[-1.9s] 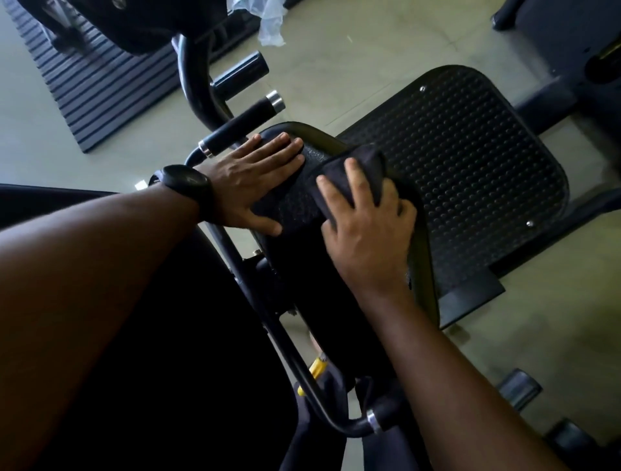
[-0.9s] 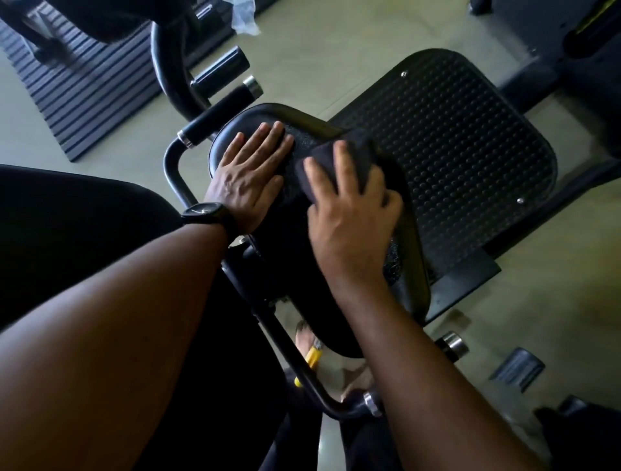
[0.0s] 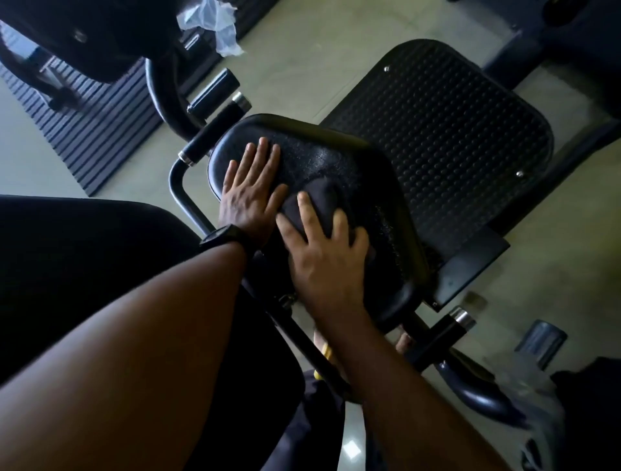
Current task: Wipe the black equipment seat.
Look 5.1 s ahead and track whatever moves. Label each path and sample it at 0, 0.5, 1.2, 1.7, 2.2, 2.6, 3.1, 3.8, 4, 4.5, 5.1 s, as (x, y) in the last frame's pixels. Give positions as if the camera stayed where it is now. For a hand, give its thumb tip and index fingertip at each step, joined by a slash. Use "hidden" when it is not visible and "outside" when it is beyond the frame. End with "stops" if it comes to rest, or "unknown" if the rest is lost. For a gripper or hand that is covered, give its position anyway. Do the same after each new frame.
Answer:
dark folded cloth: (318, 208) (319, 210) (399, 213) (410, 221) (392, 230) (335, 210) (330, 163) (358, 167) (304, 143) (344, 150) (367, 180)
right hand: (293, 244)/(285, 215) (295, 244)/(285, 214) (365, 237)/(386, 196) (374, 243)/(397, 203) (362, 256)/(379, 215) (313, 244)/(306, 209) (316, 200)/(302, 164) (322, 202)/(329, 162) (289, 181)/(278, 159) (321, 187)/(315, 152) (348, 218)/(347, 178)

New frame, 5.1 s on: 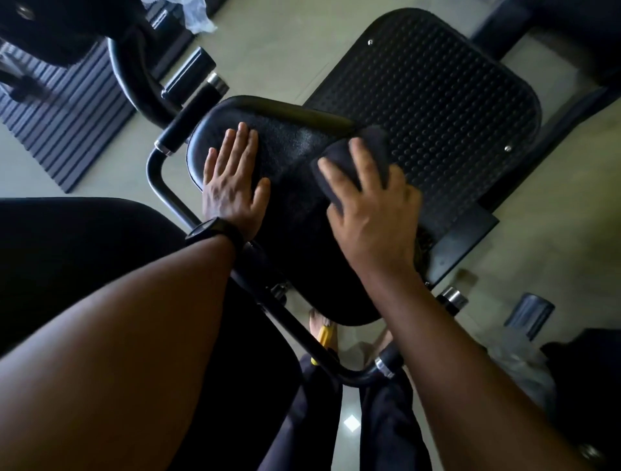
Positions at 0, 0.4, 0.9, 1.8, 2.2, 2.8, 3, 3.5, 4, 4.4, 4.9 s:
dark folded cloth: (354, 163) (336, 200) (312, 211) (342, 196) hidden hidden hidden hidden hidden hidden hidden
left hand: (265, 179)/(250, 130) (267, 179)/(250, 131) (267, 177)/(249, 131) (286, 199)/(275, 163) (521, 173)/(509, 100) unknown
right hand: (337, 205)/(334, 163) (311, 245)/(304, 207) (285, 246)/(273, 216) (308, 245)/(319, 195) unknown

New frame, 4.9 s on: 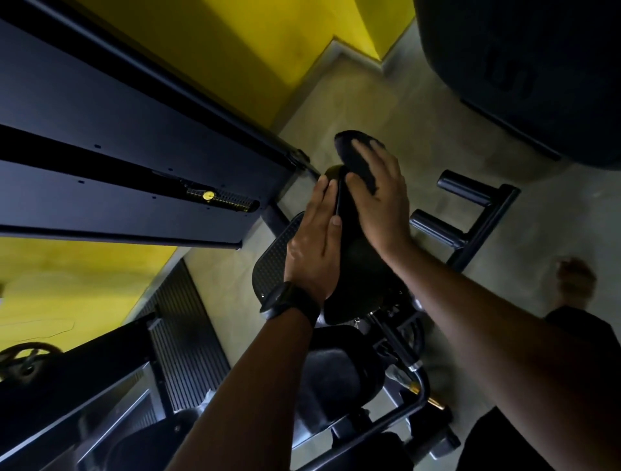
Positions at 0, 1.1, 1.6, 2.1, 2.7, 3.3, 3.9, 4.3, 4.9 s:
dark folded cloth: (359, 156) (394, 210) (401, 222) (398, 215) (372, 223) (364, 173) (390, 216) (393, 222) (393, 267)
left hand: (335, 215)/(332, 179) (334, 213)/(332, 180) (331, 214)/(328, 184) (329, 214)/(326, 184) (329, 216)/(329, 186) (331, 214)/(327, 184) (328, 218)/(323, 188) (324, 221)/(317, 190) (325, 220)/(317, 190)
right hand: (351, 171)/(355, 140) (375, 218)/(385, 194) (389, 231)/(400, 210) (391, 224)/(402, 205) (352, 240)/(358, 207) (359, 187)/(361, 155) (372, 226)/(377, 199) (385, 230)/(390, 208) (370, 275)/(377, 246)

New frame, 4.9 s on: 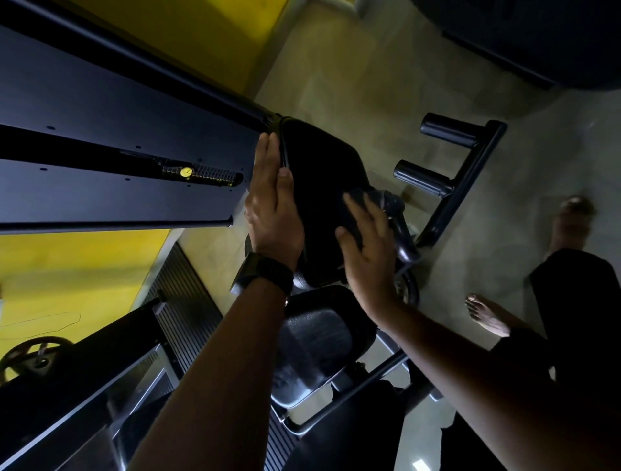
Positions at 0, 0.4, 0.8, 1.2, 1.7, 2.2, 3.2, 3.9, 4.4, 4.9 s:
dark folded cloth: (364, 215) (342, 203) (353, 193) (371, 195) (381, 208) (385, 216) (337, 230) (357, 177) (355, 163) (336, 220)
left hand: (282, 171)/(271, 138) (282, 173)/(270, 140) (277, 175)/(265, 144) (278, 173)/(263, 142) (281, 172)/(264, 143) (281, 169)/(266, 140) (277, 172)/(265, 146) (277, 176)/(263, 148) (276, 180)/(260, 154) (280, 170)/(266, 146)
right hand: (340, 226)/(346, 195) (322, 212)/(324, 176) (335, 205)/(336, 171) (350, 198)/(360, 175) (362, 219)/(371, 195) (362, 225)/(374, 204) (313, 248)/(321, 212) (347, 194)/(347, 162) (351, 176)/(351, 153) (318, 240)/(323, 199)

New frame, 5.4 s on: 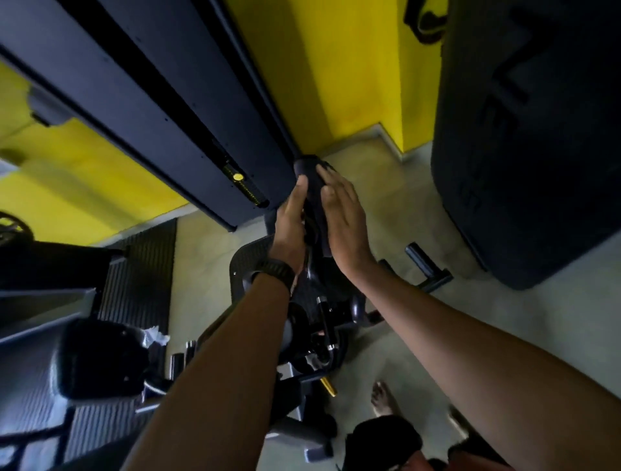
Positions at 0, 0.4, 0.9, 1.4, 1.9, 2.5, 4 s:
dark folded cloth: (313, 189) (253, 228) hidden hidden hidden outside outside
left hand: (310, 182)/(319, 184) (240, 226)/(252, 229) unknown
right hand: (322, 187)/(319, 169) (245, 235)/(263, 185) unknown

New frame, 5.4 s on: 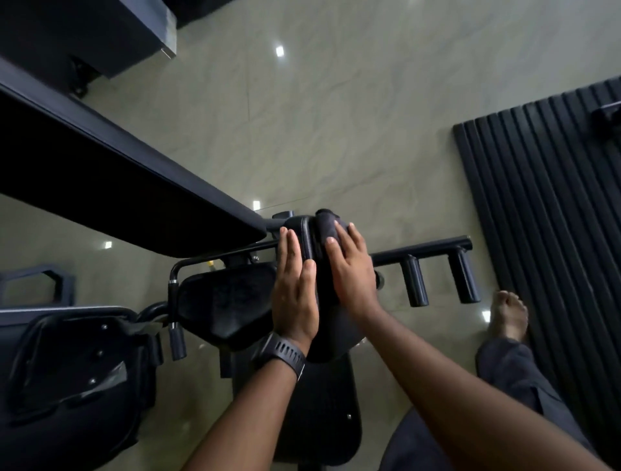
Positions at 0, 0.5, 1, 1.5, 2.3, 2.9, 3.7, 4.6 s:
dark folded cloth: (328, 231) (309, 220) (312, 235) (305, 221) (331, 244) (320, 220) (331, 214) (337, 228)
left hand: (306, 259)/(289, 231) (301, 241)/(279, 213) (290, 221)/(274, 203) (285, 239)/(279, 215) (300, 248)/(279, 222) (303, 238)/(282, 207) (305, 233)/(284, 203) (305, 236)/(286, 204)
right hand: (328, 240)/(334, 222) (304, 248)/(301, 213) (303, 259)/(304, 220) (301, 236)/(307, 199) (328, 258)/(328, 231) (316, 237)/(318, 206) (323, 226)/(328, 199) (327, 238)/(333, 213)

